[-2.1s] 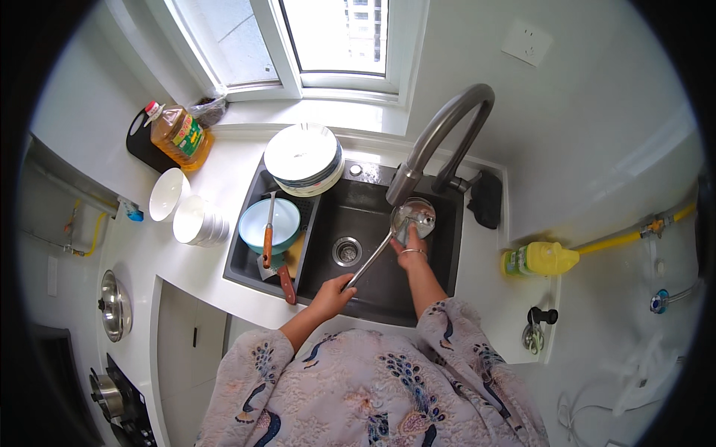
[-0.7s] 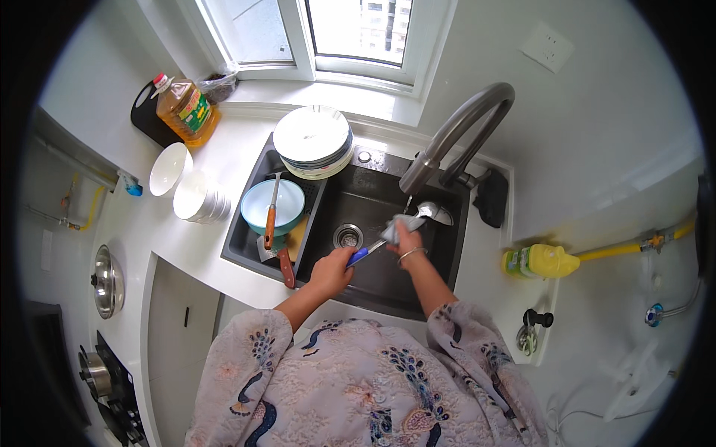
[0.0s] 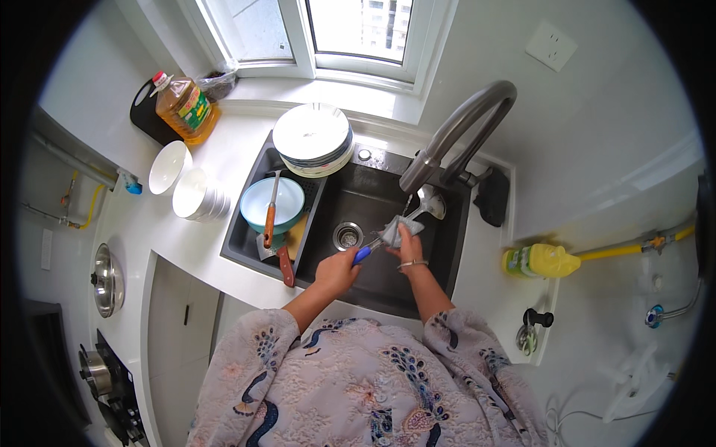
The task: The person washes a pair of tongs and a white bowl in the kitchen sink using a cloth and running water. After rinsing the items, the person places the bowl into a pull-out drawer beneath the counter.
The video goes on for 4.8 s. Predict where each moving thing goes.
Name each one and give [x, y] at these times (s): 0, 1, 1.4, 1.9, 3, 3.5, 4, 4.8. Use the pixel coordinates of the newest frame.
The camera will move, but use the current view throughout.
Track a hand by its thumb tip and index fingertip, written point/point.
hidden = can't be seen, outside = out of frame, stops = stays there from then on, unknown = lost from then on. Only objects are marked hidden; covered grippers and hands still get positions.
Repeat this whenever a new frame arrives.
steel ladle with blue handle: [392, 231] [380, 232] [378, 229] [375, 236] [365, 236] [368, 239] [360, 246] [353, 249]
grey dishcloth: [397, 230] [409, 239] [402, 229] [385, 236] [412, 205] [390, 199] [393, 207] [422, 206]
left hand: [359, 266]/[356, 255] [343, 267]/[340, 256] [342, 265]/[339, 253] [341, 267]/[339, 256] [323, 277]/[321, 265] [319, 266]/[318, 259] [332, 290]/[328, 281] [315, 274]/[330, 291]
right hand: [402, 224]/[393, 223] [410, 251]/[418, 230] [411, 237]/[406, 217] [394, 242]/[383, 238] [420, 214]/[417, 195] [399, 203]/[398, 200] [399, 216]/[401, 201] [413, 208]/[416, 203]

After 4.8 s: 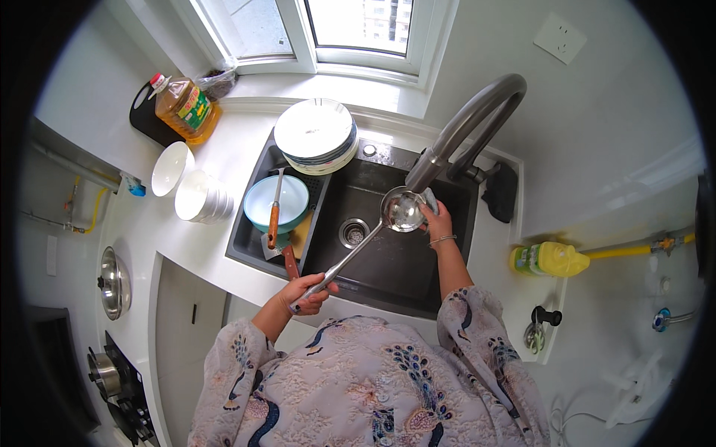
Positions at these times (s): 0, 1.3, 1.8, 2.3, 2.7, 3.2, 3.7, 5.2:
steel ladle with blue handle: [359, 248] [375, 246] [370, 248] [373, 244] [378, 244] [377, 242] [371, 232] [372, 239]
grey dishcloth: [430, 202] [392, 208] [389, 223] [411, 203] [417, 205] [420, 215] [441, 219] [397, 202]
left hand: [321, 274]/[336, 291] [355, 297]/[358, 291] [350, 298]/[354, 291] [352, 303]/[351, 294] [353, 302]/[353, 293] [349, 296]/[349, 291] [341, 281]/[337, 268] [335, 285]/[334, 269]
right hand: [421, 204]/[423, 199] [401, 222]/[396, 209] [400, 227]/[396, 215] [409, 218]/[407, 209] [418, 210]/[420, 201] [426, 211]/[429, 205] [444, 220]/[447, 213] [405, 216]/[405, 203]

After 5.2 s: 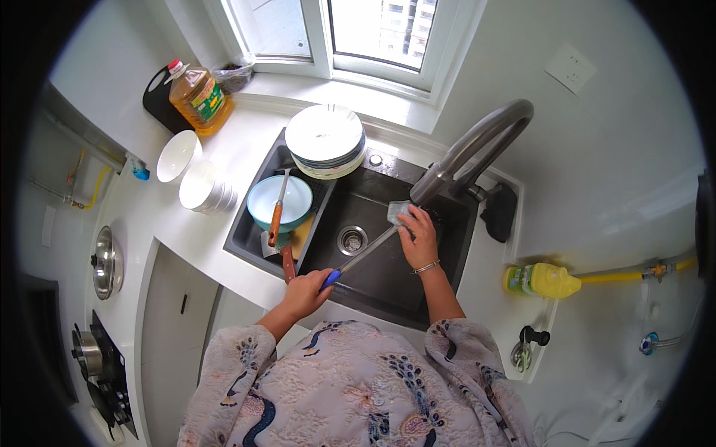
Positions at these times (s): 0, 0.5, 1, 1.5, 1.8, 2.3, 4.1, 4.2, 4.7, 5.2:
steel ladle with blue handle: [371, 246] [365, 254] [286, 236] [261, 200] [271, 189] [284, 195] [311, 212] stops
grey dishcloth: [398, 212] [421, 218] [421, 228] [396, 225] [391, 223] [419, 233] [330, 214] [280, 166] [242, 155] [221, 150]
left hand: [331, 288]/[331, 272] [324, 299]/[323, 282] [276, 303]/[268, 289] [257, 249]/[251, 241] [261, 228]/[257, 220] [271, 236]/[264, 223] [283, 238]/[279, 211] [231, 207]/[225, 185] [175, 181]/[167, 186] [178, 181]/[180, 174]
right hand: [405, 227]/[407, 214] [422, 224]/[422, 212] [428, 225]/[426, 217] [403, 230]/[401, 216] [396, 227]/[399, 218] [416, 233]/[418, 215] [323, 216]/[325, 210] [269, 171]/[275, 166] [201, 139]/[213, 132] [210, 139]/[214, 135]

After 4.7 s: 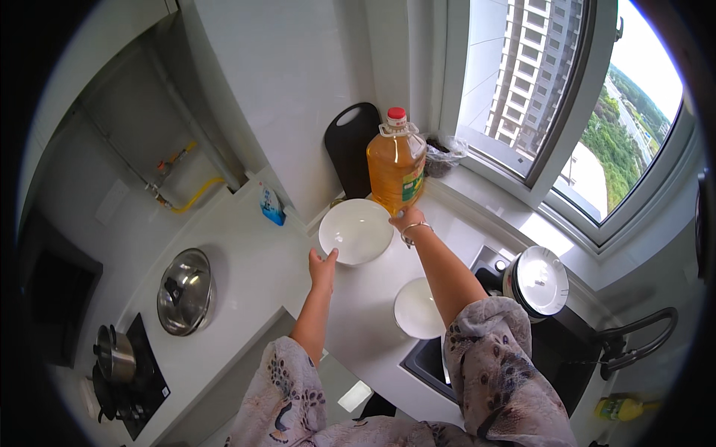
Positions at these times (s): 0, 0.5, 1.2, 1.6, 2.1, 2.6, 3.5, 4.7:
grey dishcloth: [458, 273] [404, 239] [530, 350] [580, 397] [566, 362] [554, 389] hidden hidden
large white bowl: [356, 231] [357, 227] [538, 347] [572, 370] [563, 366] [564, 367] [555, 365] [550, 367]
left hand: [334, 251]/[313, 247] [344, 257]/[342, 246] [525, 361]/[512, 330] [557, 372]/[553, 360] [550, 371]/[544, 351] [554, 360]/[550, 346] [549, 365]/[531, 347] [533, 370]/[529, 357]
right hand: [389, 220]/[400, 214] [395, 222]/[397, 216] [543, 370]/[545, 359] [582, 391]/[585, 386] [567, 369]/[564, 364] [556, 392]/[554, 388] [539, 398]/[539, 389] [516, 379]/[518, 373]

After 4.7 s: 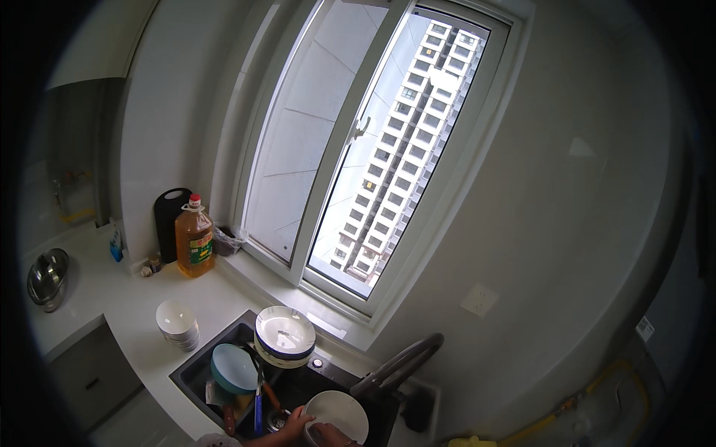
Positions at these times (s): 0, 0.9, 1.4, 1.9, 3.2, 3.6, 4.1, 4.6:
grey dishcloth: hidden [350, 432] [344, 427] [338, 432] [312, 431] [331, 436] [333, 434] [316, 433]
left hand: [312, 418]/[310, 409] [324, 414]/[321, 406] [324, 411]/[319, 401] [320, 410]/[316, 400] [302, 405]/[310, 402] [307, 395]/[320, 401] [302, 400]/[316, 401] [304, 405]/[314, 405]
right hand: [308, 433]/[311, 429] [343, 427]/[345, 424] [339, 428]/[346, 419] [333, 434]/[333, 430] [311, 438]/[312, 433] [336, 445]/[337, 445] [333, 442]/[335, 440] [317, 446]/[320, 441]

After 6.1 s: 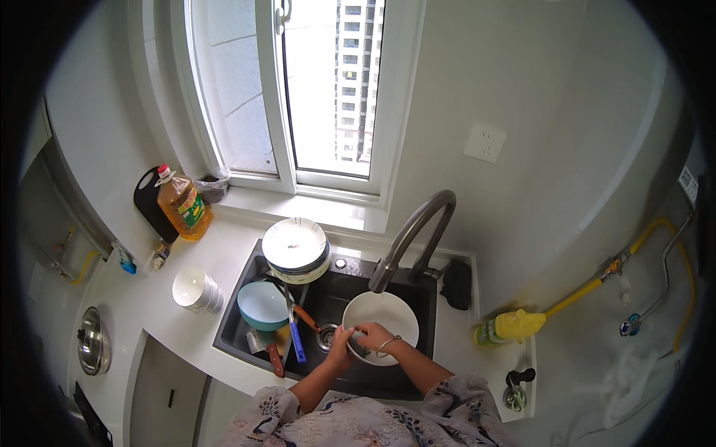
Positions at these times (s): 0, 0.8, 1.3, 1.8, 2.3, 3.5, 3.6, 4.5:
grey dishcloth: [359, 341] [351, 340] [356, 341] [380, 315] [374, 348] hidden hidden hidden
large white bowl: [380, 327] [369, 315] [368, 313] [377, 326] [366, 319] [376, 322] [381, 321] [374, 316]
left hand: [350, 330]/[355, 322] [342, 324]/[342, 312] [339, 320]/[343, 312] [350, 328]/[351, 317] [336, 315]/[344, 312] [364, 312]/[361, 297] [374, 313]/[376, 295] [331, 304]/[350, 304]
right hand: [358, 339]/[352, 331] [353, 352]/[354, 346] [356, 353]/[358, 346] [370, 340]/[376, 322] [375, 356]/[377, 351] [374, 322]/[375, 319] [377, 316]/[378, 315] [416, 293]/[391, 299]

